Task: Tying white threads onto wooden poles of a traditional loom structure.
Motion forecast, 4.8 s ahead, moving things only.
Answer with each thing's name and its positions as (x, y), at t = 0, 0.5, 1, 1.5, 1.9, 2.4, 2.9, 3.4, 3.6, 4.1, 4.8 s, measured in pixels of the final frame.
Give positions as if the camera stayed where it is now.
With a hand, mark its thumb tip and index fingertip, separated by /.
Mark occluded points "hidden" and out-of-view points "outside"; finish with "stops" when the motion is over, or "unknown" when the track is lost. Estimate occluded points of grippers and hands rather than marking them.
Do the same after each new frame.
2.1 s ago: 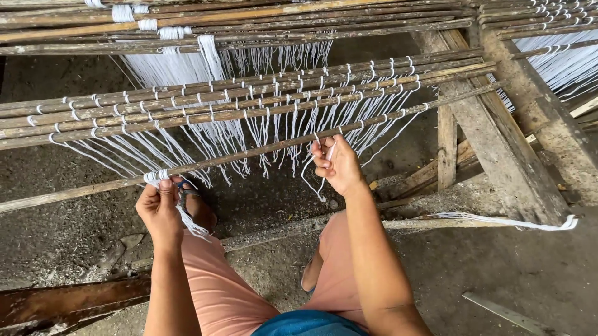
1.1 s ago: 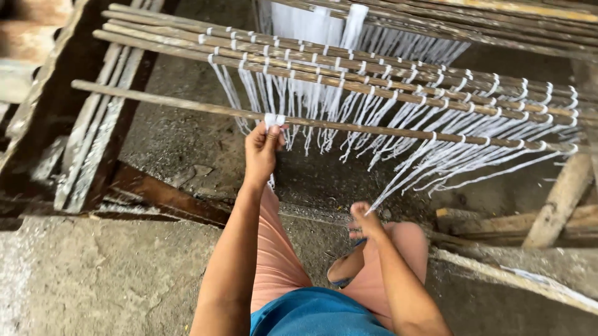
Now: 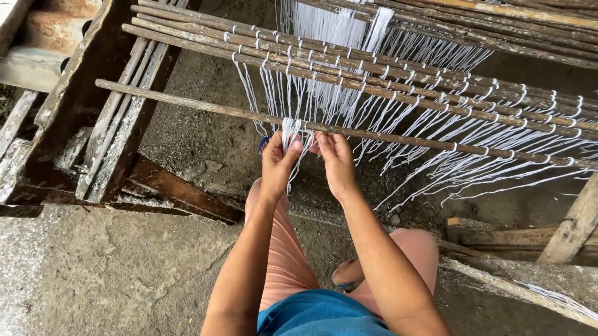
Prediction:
long brown wooden pole: (348, 132) (347, 134) (351, 134) (349, 133) (350, 134) (354, 136) (333, 133) (353, 138) (349, 138) (342, 134) (351, 139)
bundle of white threads: (292, 134) (290, 136) (293, 137) (287, 135) (288, 134) (288, 136) (280, 134) stops
left hand: (301, 140)/(298, 141) (301, 137)/(300, 142) (299, 141)/(298, 146) (300, 140)/(295, 145) (307, 137)/(300, 145) (314, 142)/(307, 144) (284, 133)/(287, 141) (287, 132)/(294, 141) (283, 132)/(287, 139) (285, 143)/(284, 139) (288, 142)/(292, 140)
right hand: (323, 138)/(319, 134) (338, 133)/(336, 133) (304, 147)/(304, 137) (359, 142)/(337, 142) (322, 186)/(311, 190) (299, 146)/(304, 134) (362, 140)/(357, 140) (413, 137)/(387, 144) (388, 159)/(361, 166) (311, 204)/(314, 217) (414, 183)/(427, 152)

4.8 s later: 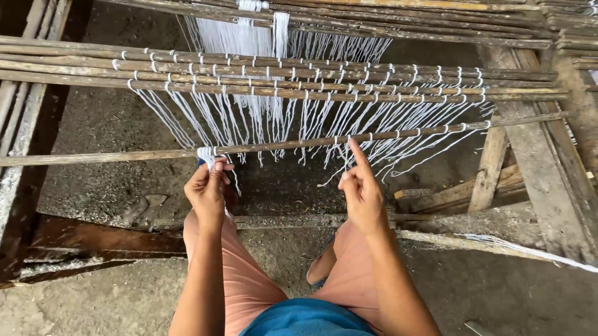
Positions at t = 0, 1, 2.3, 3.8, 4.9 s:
long brown wooden pole: (280, 146) (275, 146) (279, 147) (269, 149) (270, 151)
left hand: (219, 162)/(224, 159) (215, 168)/(220, 164) (212, 164)/(214, 158) (207, 168)/(209, 164) (194, 162)/(203, 169)
right hand: (347, 175)/(351, 144) (307, 181)/(305, 150) (295, 150)/(279, 156) (245, 190)/(238, 186) (216, 156)/(219, 155)

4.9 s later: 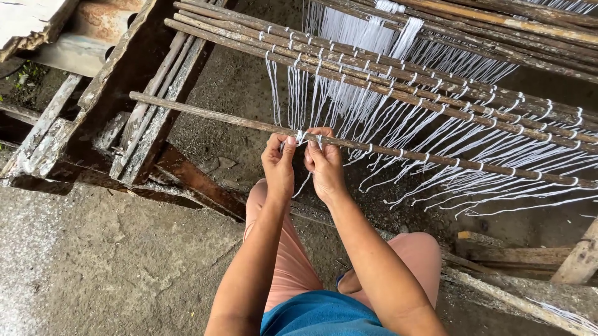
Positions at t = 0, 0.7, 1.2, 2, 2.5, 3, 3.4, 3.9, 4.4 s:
bundle of white threads: (299, 140) (298, 139) (297, 141) (297, 139) (296, 141) (291, 145) (271, 140) (265, 134) (264, 136)
left hand: (291, 137)/(295, 145) (296, 138)/(300, 137) (296, 139)/(299, 139) (293, 137)/(300, 146) (288, 139)/(292, 150) (279, 150)/(283, 148) (251, 135)/(257, 136) (261, 136)/(267, 139) (263, 137)/(270, 141)
right hand: (309, 138)/(312, 137) (324, 142)/(327, 139) (341, 142)/(315, 147) (314, 210)/(311, 221) (334, 212)/(341, 221) (292, 168)/(282, 167) (286, 147)/(274, 146) (283, 163)/(274, 164) (289, 191)/(288, 200)

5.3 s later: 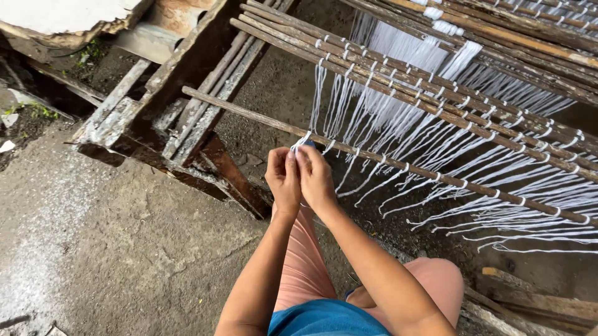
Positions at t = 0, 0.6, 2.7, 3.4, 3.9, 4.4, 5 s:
long brown wooden pole: (385, 161) (383, 163) (455, 133) (449, 129) stops
bundle of white threads: (301, 143) (288, 134) hidden hidden hidden hidden hidden
thin grey wooden pole: (486, 55) (486, 55) (486, 55) (496, 59) (590, 26) outside (420, 143)
bundle of white threads: (460, 62) (460, 62) (460, 62) (460, 62) (497, 86) (585, 142) (382, 181)
left hand: (290, 152)/(293, 151) (267, 132)/(273, 133) (287, 79)/(295, 57) (272, 132)/(263, 97) (341, 38)/(360, 7) outside (395, 140)/(399, 147)
right hand: (298, 154)/(295, 148) (305, 149)/(297, 154) outside (545, 86)/(543, 78) unknown

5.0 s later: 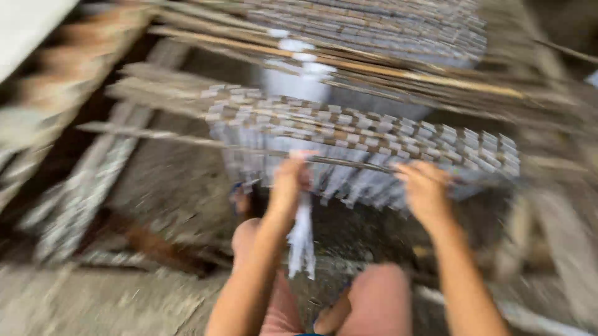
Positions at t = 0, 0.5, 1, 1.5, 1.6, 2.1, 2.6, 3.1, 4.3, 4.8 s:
thin grey wooden pole: (322, 160) (334, 156) (323, 156) (325, 158) (324, 157) (325, 159) (322, 161) (338, 167) (338, 165) (324, 156)
bundle of white threads: (302, 201) (304, 183) (302, 168) (303, 170) (303, 170) (289, 169) (289, 170) (265, 172) (277, 167) (287, 163)
left hand: (302, 161)/(308, 166) (306, 149)/(322, 150) (309, 172)/(305, 166) (306, 169)/(309, 169) (306, 169)/(309, 170) (290, 163)/(294, 167) (292, 169)/(295, 169) (282, 168)/(284, 169) (295, 167)/(298, 169) (298, 165)/(300, 167)
right hand: (404, 178)/(396, 167) (397, 170)/(394, 162) (354, 188)/(347, 184) (312, 168)/(311, 164) (312, 167)/(311, 162) (339, 165)/(335, 162) (319, 165)/(317, 160) (423, 182)/(409, 187) (312, 258)/(313, 263) (302, 219)/(299, 218)

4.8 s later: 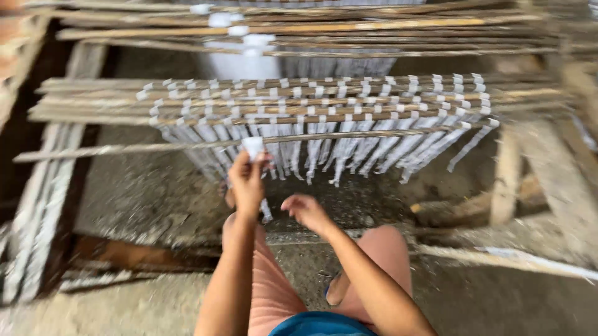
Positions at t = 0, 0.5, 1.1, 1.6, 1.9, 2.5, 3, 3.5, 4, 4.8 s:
thin grey wooden pole: (290, 138) (293, 137) (298, 138) (296, 140) (298, 141) (297, 141) (290, 143) (290, 144) (290, 145) (290, 158)
bundle of white threads: (254, 154) (258, 154) (258, 157) (259, 157) (261, 158) (262, 158) (267, 168) (263, 169) (263, 165) (266, 175)
left hand: (264, 154)/(266, 155) (261, 155)/(265, 158) (270, 164)/(272, 165) (272, 166)/(275, 166) (274, 170)/(278, 167) (273, 170)/(279, 169) (282, 186)/(284, 186) (283, 180)/(284, 180) (282, 174)/(284, 181) (293, 184)/(289, 171)
right hand: (287, 205)/(283, 205) (268, 150)/(267, 150) (304, 141)/(302, 144) (302, 151)/(297, 152) (287, 159)/(286, 160) (314, 147)/(312, 148) (283, 187)/(285, 183) (295, 181)/(293, 181) (320, 209)/(315, 204) (297, 174)/(298, 142)

